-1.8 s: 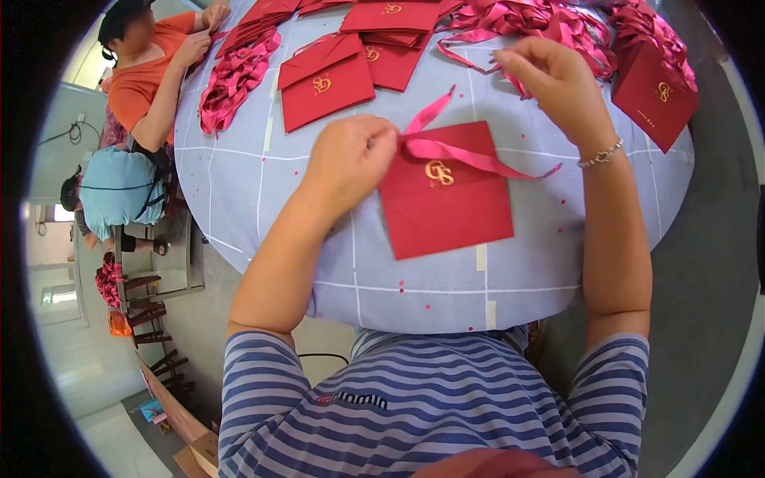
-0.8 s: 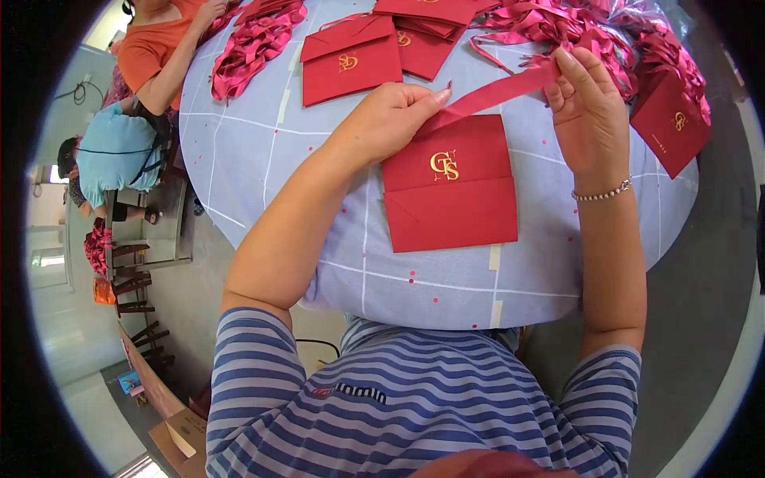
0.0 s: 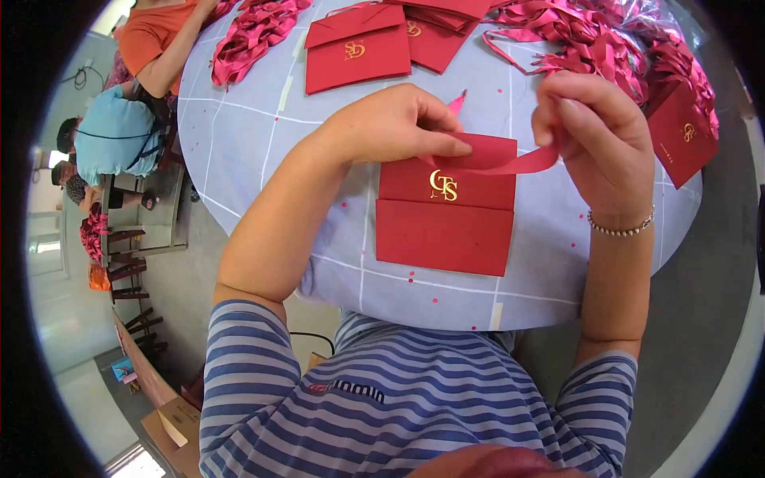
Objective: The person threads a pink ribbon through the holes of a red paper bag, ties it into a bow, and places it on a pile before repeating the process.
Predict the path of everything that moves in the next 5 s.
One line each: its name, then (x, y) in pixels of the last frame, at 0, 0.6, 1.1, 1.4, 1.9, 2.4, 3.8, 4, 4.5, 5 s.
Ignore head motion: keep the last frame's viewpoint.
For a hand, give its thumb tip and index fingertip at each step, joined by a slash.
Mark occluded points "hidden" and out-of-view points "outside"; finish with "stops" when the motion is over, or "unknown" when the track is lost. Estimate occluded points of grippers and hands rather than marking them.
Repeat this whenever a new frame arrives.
red paper bag with gold logo: (446, 203) (439, 189) (438, 188) (444, 193) (447, 197) (452, 195) (492, 219) (489, 226) (487, 225) (460, 232)
pink satin ribbon: (496, 167) (448, 178) (452, 180) (458, 183) (457, 184) (456, 181) (491, 244) (488, 222) (496, 207) (484, 178)
left hand: (462, 150)/(451, 153) (440, 137)/(431, 135) (446, 130)/(432, 122) (452, 136)/(442, 129) (455, 135)/(454, 129) (457, 135)/(455, 127) (486, 200)/(502, 188) (480, 204)/(494, 189) (481, 199)/(488, 184) (495, 176)/(478, 185)
right hand: (570, 113)/(542, 89) (481, 133)/(482, 129) (482, 134)/(487, 133) (487, 135)/(495, 135) (482, 142)/(487, 131) (488, 126)/(494, 133) (514, 186)/(519, 187) (523, 104)/(506, 115) (475, 92)/(455, 139) (493, 81)/(499, 77)

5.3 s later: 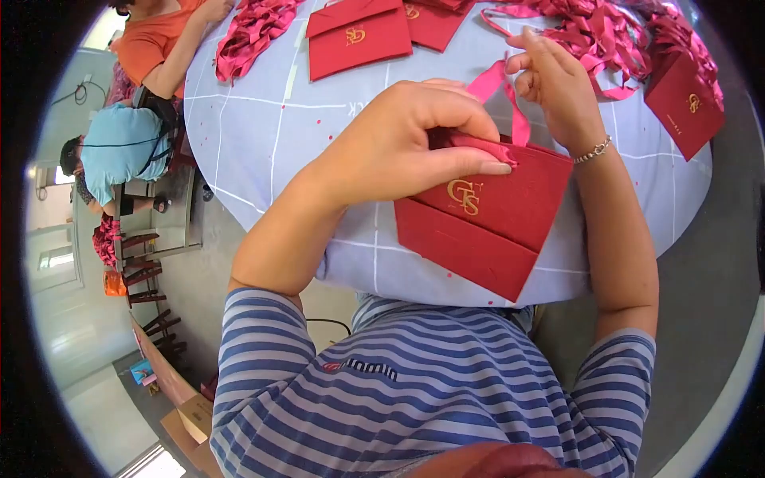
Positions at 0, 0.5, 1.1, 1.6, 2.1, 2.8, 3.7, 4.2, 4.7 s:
red paper bag with gold logo: (480, 209) (483, 165) (500, 182) (484, 172) (471, 172) (492, 157) (482, 161) (485, 158) (500, 155)
pink satin ribbon: (488, 146) (531, 79) stops
pink satin ribbon: (494, 18) (494, 18) (494, 18) (502, 13) (473, 55) (462, 62) (455, 68) (462, 61) (470, 56)
left hand: (483, 173)/(481, 157) (399, 49)/(403, 41) (474, 156)/(487, 114) (452, 146)/(457, 104) (446, 143)/(444, 110) (452, 128)/(444, 110) (446, 121)/(439, 112) (449, 114)/(442, 108) (460, 118)/(461, 104)
right hand: (523, 36)/(504, 51) (580, 45)/(576, 40) (526, 60)/(509, 41) (516, 47)/(505, 41) (472, 121)/(473, 109) (503, 89)/(498, 74) (472, 113)/(476, 111) (469, 121)/(474, 113) (487, 108)/(492, 97)

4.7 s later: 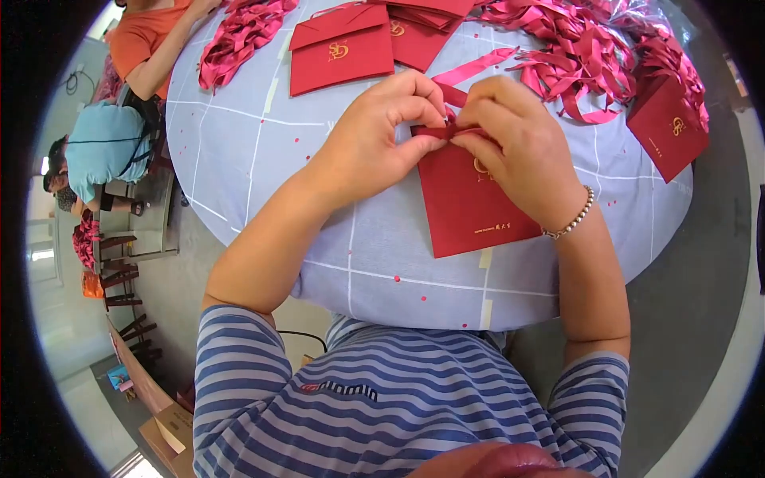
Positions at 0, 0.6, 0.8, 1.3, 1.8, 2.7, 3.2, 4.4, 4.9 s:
red paper bag with gold logo: (476, 185) (484, 192) (489, 200) (479, 204) (459, 189) (466, 188) (462, 198) (453, 183) (455, 182)
pink satin ribbon: (452, 81) (475, 79) (477, 86) (494, 147) (476, 134) (532, 150) (500, 125) (456, 163) (452, 169)
left hand: (437, 145)/(439, 130) (445, 152)/(447, 150) (446, 161)/(458, 155) (427, 170)/(423, 149) (398, 161)/(393, 138) (484, 141)/(473, 124) (458, 156)/(457, 141) (447, 135)/(441, 117) (443, 131)/(441, 117)
right hand: (466, 135)/(471, 124) (472, 134)/(486, 134) (468, 142)/(472, 141) (530, 74)/(525, 68) (541, 123)/(548, 118) (564, 145)/(556, 128) (574, 79)/(556, 54) (479, 124)/(482, 121) (470, 143)/(467, 125)

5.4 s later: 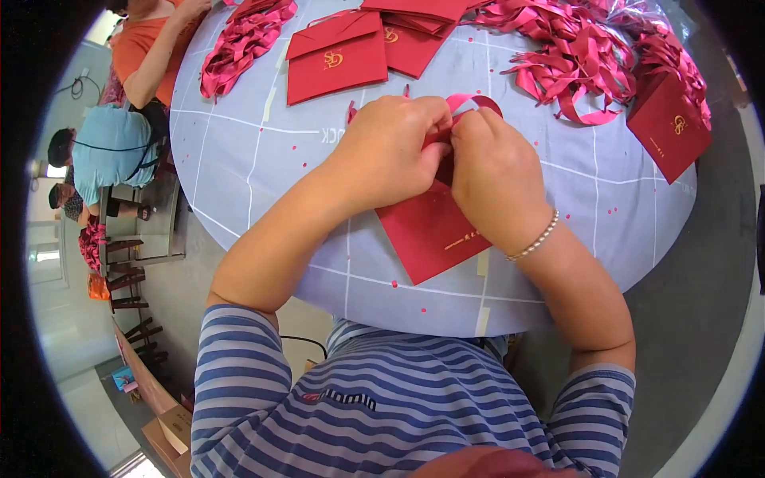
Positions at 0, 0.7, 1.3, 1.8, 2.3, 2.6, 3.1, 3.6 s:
red paper bag with gold logo: (440, 197) (438, 189) (447, 191) (447, 201) (456, 217) (458, 223) (453, 224) (462, 234)
pink satin ribbon: (466, 100) (466, 100) (466, 100) (466, 100) (466, 100) (466, 100) (466, 100) (505, 160)
pink satin ribbon: (443, 177) (447, 189) (471, 187) (475, 199) (482, 229) (482, 236) (475, 248) (506, 175)
left hand: (432, 144)/(436, 128) (435, 144)/(428, 130) (442, 147)/(443, 131) (449, 153)/(455, 139) (452, 179)/(464, 170) (463, 182)/(471, 177) (464, 191)/(469, 186) (465, 211)/(459, 198)
right hand: (461, 149)/(463, 135) (464, 136)/(478, 120) (475, 152)/(486, 145) (489, 147)/(499, 124) (490, 162)/(498, 161) (489, 144)/(490, 155) (488, 173)/(499, 175) (540, 76)/(519, 82)

